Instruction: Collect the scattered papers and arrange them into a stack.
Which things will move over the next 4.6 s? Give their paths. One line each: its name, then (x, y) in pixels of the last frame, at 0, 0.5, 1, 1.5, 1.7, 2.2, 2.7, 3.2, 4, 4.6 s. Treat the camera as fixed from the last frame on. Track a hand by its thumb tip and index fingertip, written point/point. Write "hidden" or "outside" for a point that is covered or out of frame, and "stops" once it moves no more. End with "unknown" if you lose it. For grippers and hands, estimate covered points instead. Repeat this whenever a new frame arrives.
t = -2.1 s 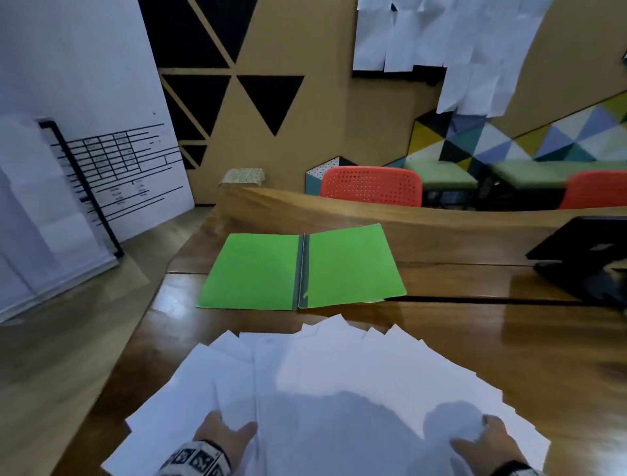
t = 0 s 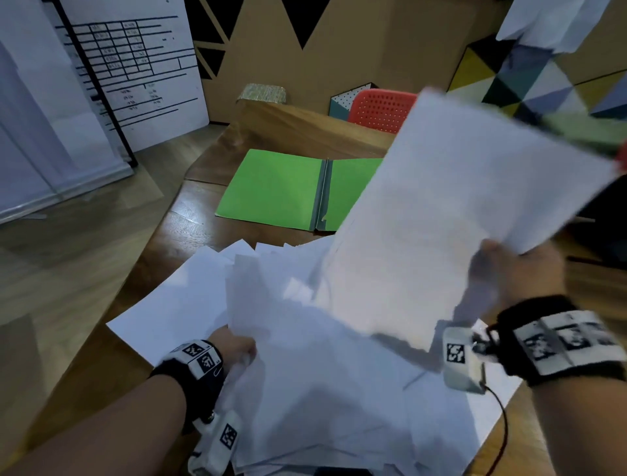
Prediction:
stack of white papers: (328, 363) (314, 356) (322, 353) (318, 349) (336, 332) (317, 347) (320, 350) (324, 347) (337, 344) (311, 354)
left hand: (260, 350)/(255, 349) (264, 345)/(251, 339) (264, 344)/(252, 339) (264, 346)/(246, 341) (266, 344)/(247, 341) (272, 341)/(248, 340) (267, 341)/(248, 339) (267, 344)/(246, 340) (264, 318)/(251, 329) (268, 344)/(251, 336)
right hand: (482, 243)/(481, 247) (419, 331)/(453, 322) (428, 325)/(444, 334) (541, 232)/(552, 229) (443, 267)/(454, 265) (409, 324)/(426, 318) (448, 355)/(461, 361) (470, 330)/(480, 333) (412, 329)/(425, 323) (457, 366)/(501, 364)

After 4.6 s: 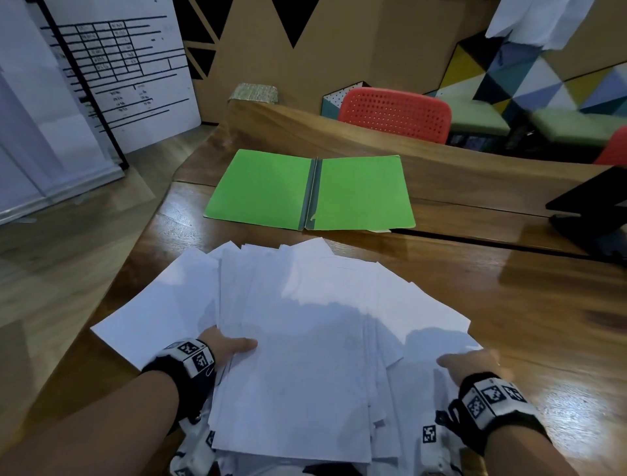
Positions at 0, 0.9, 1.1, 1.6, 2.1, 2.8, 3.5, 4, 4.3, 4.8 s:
stack of white papers: (299, 353) (302, 351) (304, 350) (303, 349) (302, 350) (301, 343) (333, 346) stops
left hand: (255, 345)/(240, 338) (255, 342)/(231, 336) (257, 343)/(235, 338) (262, 339)/(231, 335) (248, 346)/(241, 343) (258, 339)/(253, 334) (259, 348)/(244, 322) (257, 344)/(239, 308) (245, 329)/(226, 322) (265, 323)/(247, 317)
right hand: (444, 362)/(487, 359) (408, 332)/(431, 332) (408, 342)/(432, 343) (426, 338)/(429, 340) (475, 240)/(488, 237) (376, 327)/(393, 322) (396, 349)/(404, 349) (397, 351)/(407, 354) (393, 348)/(398, 359) (394, 358)/(396, 359)

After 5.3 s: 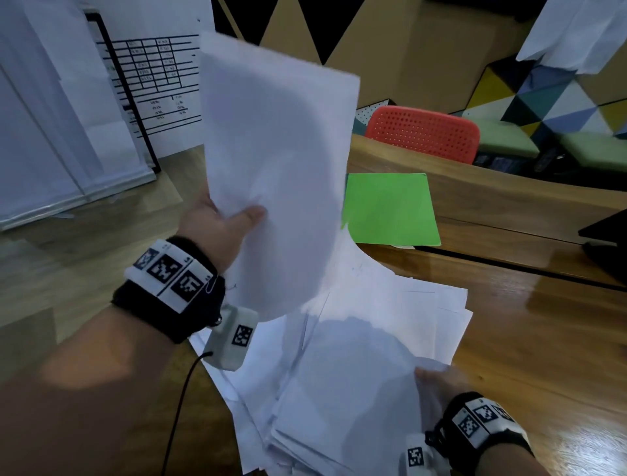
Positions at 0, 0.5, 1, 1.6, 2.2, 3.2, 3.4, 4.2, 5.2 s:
stack of white papers: (353, 363) (340, 356) (343, 360) (357, 357) (353, 350) (355, 354) (356, 354) (353, 349) (357, 363)
left hand: (264, 204)/(248, 186) (306, 323)/(277, 306) (275, 297)/(262, 272) (246, 341)/(235, 335) (266, 313)/(257, 307) (311, 342)/(307, 325) (260, 332)/(246, 318) (251, 277)/(248, 260) (292, 343)/(284, 325)
right hand: (415, 376)/(417, 378) (402, 365)/(410, 373) (399, 379)/(420, 383) (431, 362)/(440, 374) (426, 365)/(438, 367) (397, 370)/(406, 376) (405, 371)/(411, 379) (419, 371)/(420, 372) (403, 356)/(409, 365)

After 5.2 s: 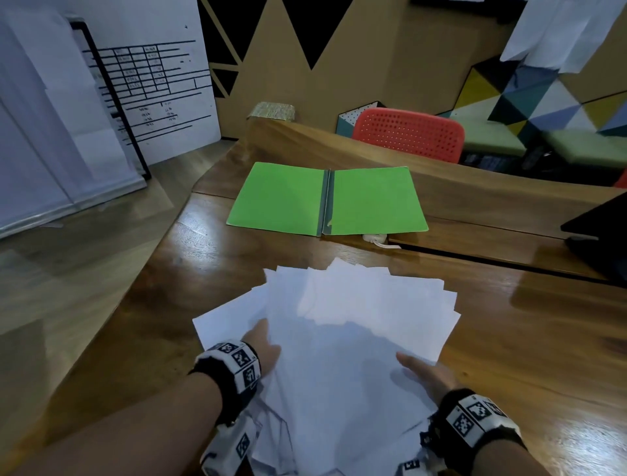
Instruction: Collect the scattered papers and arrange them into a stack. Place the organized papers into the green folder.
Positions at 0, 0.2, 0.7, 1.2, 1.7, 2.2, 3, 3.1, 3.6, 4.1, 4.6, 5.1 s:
stack of white papers: (343, 363) (344, 363) (357, 351) (346, 354) (339, 357) (325, 353) (323, 346) (323, 345) (353, 257) (355, 251) (354, 219) (355, 247)
left hand: (277, 346)/(270, 329) (271, 332)/(243, 315) (235, 338)/(224, 301) (251, 332)/(241, 318) (263, 315)/(262, 301) (257, 311)/(241, 316) (270, 332)/(243, 306) (271, 334)/(242, 308) (287, 273)/(277, 273) (290, 266)/(275, 243) (298, 230)/(289, 191) (332, 245)/(310, 217)
right hand: (387, 355)/(395, 364) (388, 373)/(406, 382) (425, 350)/(428, 349) (397, 355)/(406, 361) (385, 366)/(390, 352) (360, 363)/(373, 345) (359, 358)/(365, 343) (364, 355)/(368, 347) (395, 291)/(408, 296) (398, 285)/(412, 303) (409, 260)/(399, 257) (377, 260)/(392, 235)

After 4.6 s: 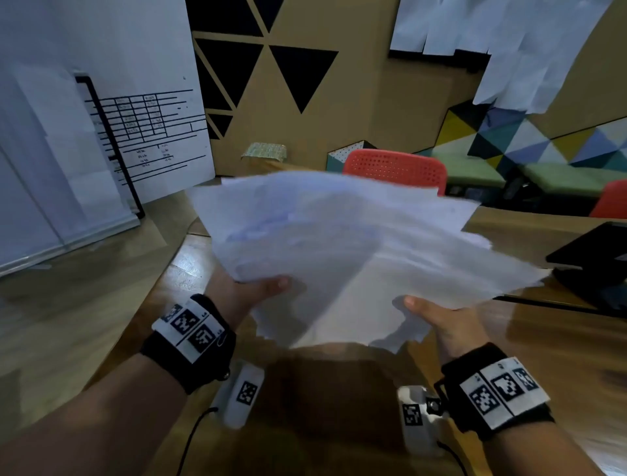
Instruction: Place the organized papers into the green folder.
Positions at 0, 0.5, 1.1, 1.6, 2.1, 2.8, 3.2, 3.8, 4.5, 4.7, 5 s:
stack of white papers: (348, 265) (350, 291) (353, 305) (351, 298) (354, 299) (349, 300) (350, 302) (343, 301) (344, 308) stops
left hand: (295, 280)/(285, 240) (327, 290)/(305, 262) (315, 295)/(293, 280) (308, 261)/(291, 225) (309, 226)/(285, 239) (315, 249)/(299, 223) (321, 247)/(298, 240) (302, 269)/(287, 241) (295, 234)/(294, 222) (290, 228)/(290, 234) (309, 258)/(295, 252)
right hand: (403, 305)/(393, 298) (372, 303)/(385, 277) (398, 300)/(411, 265) (434, 261)/(460, 228) (409, 296)/(449, 230) (409, 253)/(419, 248) (400, 290)/(445, 239) (400, 276)/(449, 235) (416, 263)/(425, 261) (420, 265)/(428, 254) (394, 291)/(395, 262)

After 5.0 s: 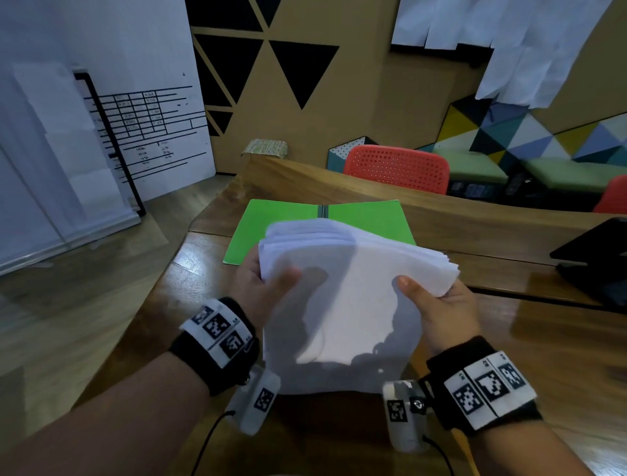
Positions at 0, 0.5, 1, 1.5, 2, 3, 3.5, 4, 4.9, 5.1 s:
stack of white papers: (348, 306) (347, 297) (348, 297) (353, 281) (346, 295) (362, 288) (342, 294) (339, 303) (335, 303) (334, 301)
left hand: (313, 255)/(298, 249) (294, 219)/(292, 224) (314, 263)/(302, 254) (319, 251)/(302, 235) (317, 252)/(301, 230) (296, 304)/(281, 293) (286, 279)/(272, 266) (284, 285)/(274, 269) (259, 257)/(259, 249) (258, 256)/(262, 253)
right hand: (400, 289)/(400, 259) (420, 239)/(416, 251) (392, 283)/(396, 257) (400, 254)/(438, 231) (395, 262)/(419, 242) (414, 253)/(414, 238) (422, 277)/(418, 257) (402, 286)/(409, 291) (420, 266)/(421, 272) (409, 264)/(414, 272)

